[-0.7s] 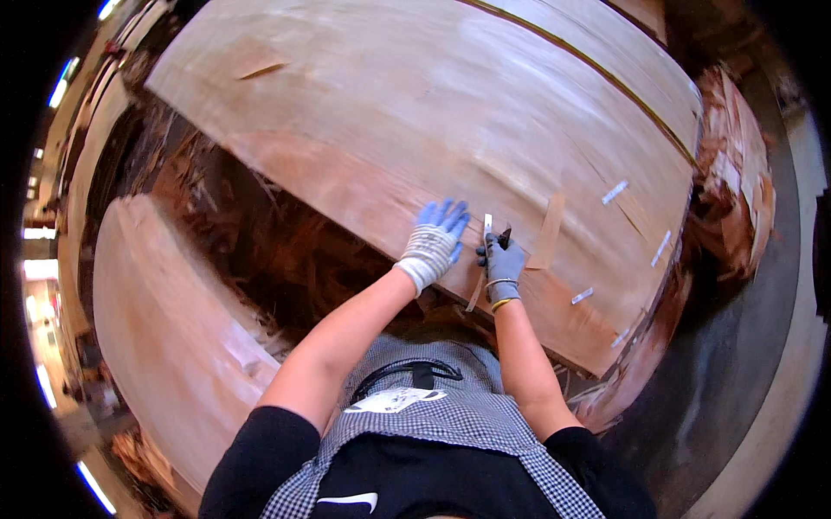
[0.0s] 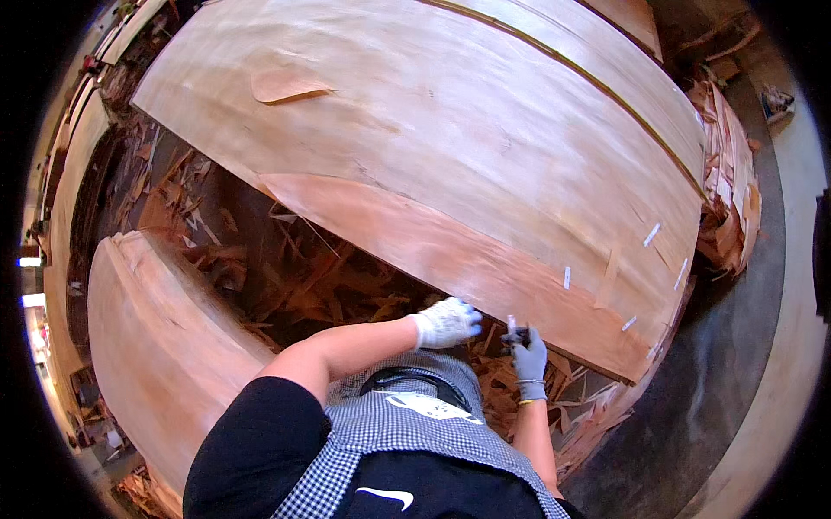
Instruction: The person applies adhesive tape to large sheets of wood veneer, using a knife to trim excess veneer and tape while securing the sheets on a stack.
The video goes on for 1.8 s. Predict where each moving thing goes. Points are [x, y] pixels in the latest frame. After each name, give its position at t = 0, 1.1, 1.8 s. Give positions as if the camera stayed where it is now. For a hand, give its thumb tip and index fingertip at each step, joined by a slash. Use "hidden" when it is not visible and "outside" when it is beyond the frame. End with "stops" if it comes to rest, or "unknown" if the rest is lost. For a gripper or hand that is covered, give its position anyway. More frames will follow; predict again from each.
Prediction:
small utility knife: [512, 333] [447, 244] [323, 277]
left hand: [465, 332]/[469, 328] [411, 247]/[423, 230] [276, 200]/[271, 189]
right hand: [515, 340]/[515, 330] [448, 261]/[448, 251] [329, 285]/[327, 270]

